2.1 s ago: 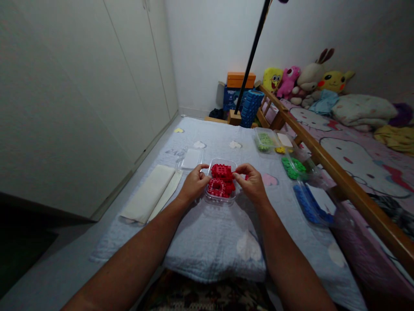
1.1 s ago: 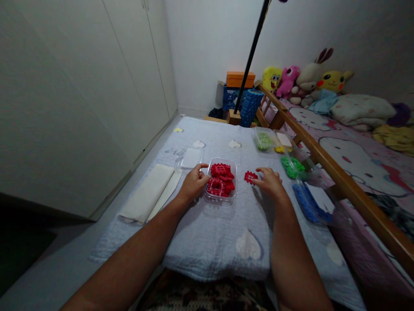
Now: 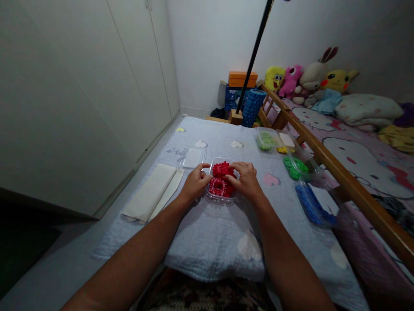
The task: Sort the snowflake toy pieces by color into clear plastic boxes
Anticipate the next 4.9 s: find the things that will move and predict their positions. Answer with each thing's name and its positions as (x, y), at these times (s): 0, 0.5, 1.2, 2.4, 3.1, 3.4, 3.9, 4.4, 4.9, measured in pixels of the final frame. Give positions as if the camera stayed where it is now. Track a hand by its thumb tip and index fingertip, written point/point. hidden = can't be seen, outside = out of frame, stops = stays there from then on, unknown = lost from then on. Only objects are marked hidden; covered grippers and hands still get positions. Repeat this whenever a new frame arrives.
clear lid with white label: (193, 157) (193, 157) (193, 157) (206, 149) (226, 156) (225, 159) (222, 166) (223, 167) (229, 163)
left hand: (212, 177)/(211, 169) (212, 177)/(211, 169) (205, 170)/(206, 167) (205, 169)/(206, 171) (227, 186)/(226, 187) (215, 175)/(207, 158) (213, 174)/(205, 157) (211, 172)/(206, 158) (226, 188)/(225, 179)
right hand: (226, 175)/(226, 170) (229, 172)/(225, 171) (236, 169)/(232, 169) (239, 170)/(236, 168) (235, 167)/(248, 152) (239, 171)/(245, 155) (235, 173)/(238, 158) (232, 170)/(240, 158) (239, 165)/(248, 155)

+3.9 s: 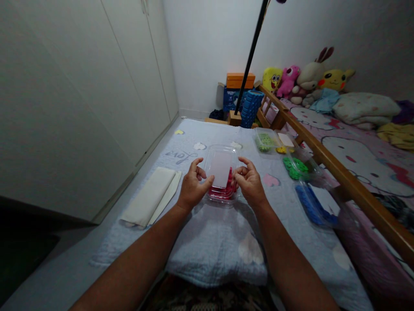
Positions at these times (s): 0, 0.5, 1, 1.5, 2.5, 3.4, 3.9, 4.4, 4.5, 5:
clear plastic box of red pieces: (222, 187) (222, 187) (222, 187) (222, 187) (222, 187) (222, 187) (222, 187) (221, 185) (220, 186) (227, 178)
clear lid with white label: (221, 168) (221, 169) (228, 165) (225, 160) (229, 167) (225, 168) (224, 175) (222, 178) (222, 178) (228, 173)
left hand: (212, 177)/(203, 159) (210, 174)/(204, 160) (225, 190)/(224, 181) (203, 171)/(202, 174) (223, 185)/(215, 185) (211, 173)/(205, 183) (212, 182)/(202, 189) (211, 186)/(202, 192) (212, 186)/(203, 192) (222, 183)/(212, 189)
right hand: (233, 175)/(237, 159) (231, 172)/(238, 160) (238, 167)/(247, 157) (239, 167)/(243, 159) (225, 174)/(238, 157) (237, 172)/(242, 159) (236, 178)/(238, 165) (233, 180)/(238, 166) (233, 181)/(237, 166) (239, 174)/(246, 161)

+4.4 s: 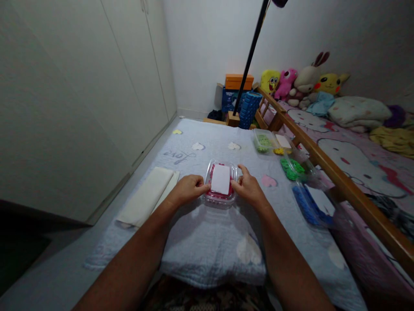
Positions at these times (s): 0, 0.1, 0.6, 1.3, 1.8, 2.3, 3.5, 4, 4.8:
clear plastic box of red pieces: (221, 186) (220, 186) (227, 178) (225, 178) (224, 179) (224, 179) (224, 179) (226, 177) (251, 170)
clear lid with white label: (221, 179) (221, 179) (227, 173) (225, 173) (224, 174) (224, 174) (224, 174) (226, 172) (252, 165)
left hand: (210, 186)/(201, 192) (211, 187)/(201, 192) (220, 183)/(210, 190) (220, 179)/(212, 187) (219, 181)/(215, 191) (216, 182)/(213, 194) (220, 183)/(213, 192) (218, 179)/(214, 188) (215, 182)/(214, 181)
right hand: (232, 181)/(236, 166) (232, 181)/(235, 167) (238, 174)/(244, 162) (236, 174)/(238, 167) (237, 176)/(235, 169) (237, 175)/(234, 170) (236, 176)/(236, 169) (239, 174)/(239, 169) (268, 170)/(267, 167)

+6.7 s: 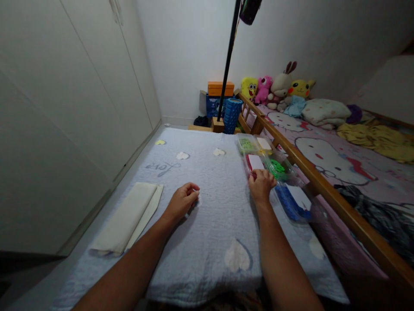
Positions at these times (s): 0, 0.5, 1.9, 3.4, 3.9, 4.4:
clear plastic box for blue pieces: (293, 202) (293, 202) (273, 202) (212, 183) (211, 178) (212, 179)
clear lid with torn white label: (299, 197) (299, 197) (279, 198) (212, 177) (211, 174) (212, 174)
bunch of blue snowflake pieces: (290, 204) (290, 204) (261, 198) (212, 187) stops
left hand: (200, 192)/(199, 192) (201, 193)/(199, 192) (201, 194)/(200, 192) (206, 187)/(202, 180) (207, 186)/(200, 175) (207, 185)/(198, 170)
right hand: (253, 176)/(251, 173) (255, 178)/(254, 174) (264, 203)/(259, 198) (225, 177)/(225, 171) (223, 172)/(224, 167) (220, 163)/(220, 163)

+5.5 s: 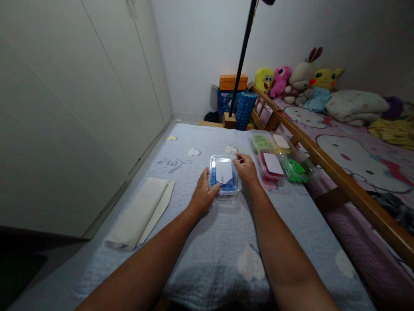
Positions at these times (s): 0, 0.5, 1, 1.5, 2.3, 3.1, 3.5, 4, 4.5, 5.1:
clear plastic box for blue pieces: (224, 177) (225, 177) (224, 177) (223, 176) (213, 172) (228, 167) (214, 156) (222, 173) (228, 183) (228, 182)
clear lid with torn white label: (224, 172) (224, 171) (226, 168) (248, 180) (249, 177) (256, 173) (251, 172) (239, 171) (230, 178) (228, 178)
bunch of blue snowflake pieces: (224, 182) (224, 182) (224, 182) (223, 178) (218, 167) (240, 180) (229, 179) stops
left hand: (218, 184)/(209, 168) (219, 184)/(210, 168) (218, 183)/(210, 168) (215, 182)/(209, 189) (213, 169)/(211, 175) (231, 173)/(230, 176) (217, 164)/(216, 170) (207, 177)/(203, 189) (216, 184)/(211, 196) (217, 185)/(212, 199)
right hand: (234, 160)/(233, 155) (234, 159)/(234, 150) (234, 166)/(239, 149) (257, 175)/(259, 168) (259, 179)/(256, 169) (264, 178)/(262, 166) (260, 176)/(261, 169) (250, 175)/(252, 172) (243, 177)/(244, 175) (240, 176)/(242, 174)

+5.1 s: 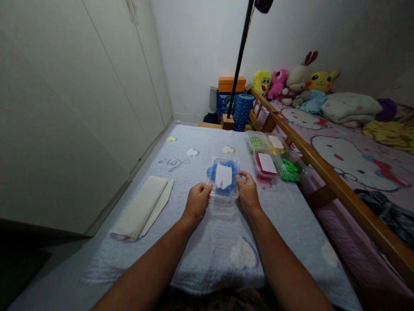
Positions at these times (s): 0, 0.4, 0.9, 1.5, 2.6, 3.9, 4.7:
clear plastic box for blue pieces: (224, 181) (220, 176) (216, 174) (218, 168) (221, 180) (195, 159) (188, 144)
clear lid with torn white label: (224, 176) (219, 172) (215, 170) (218, 165) (221, 176) (194, 154) (187, 138)
left hand: (213, 183)/(208, 196) (211, 180)/(205, 193) (208, 178)/(203, 191) (212, 182)/(205, 186) (208, 187)/(202, 191) (183, 166)/(179, 169) (179, 141)/(177, 143)
right hand: (235, 174)/(238, 173) (234, 175)/(235, 172) (227, 181)/(228, 170) (228, 178)/(230, 170) (232, 158)/(236, 165) (224, 175)/(225, 168) (223, 177)/(223, 169)

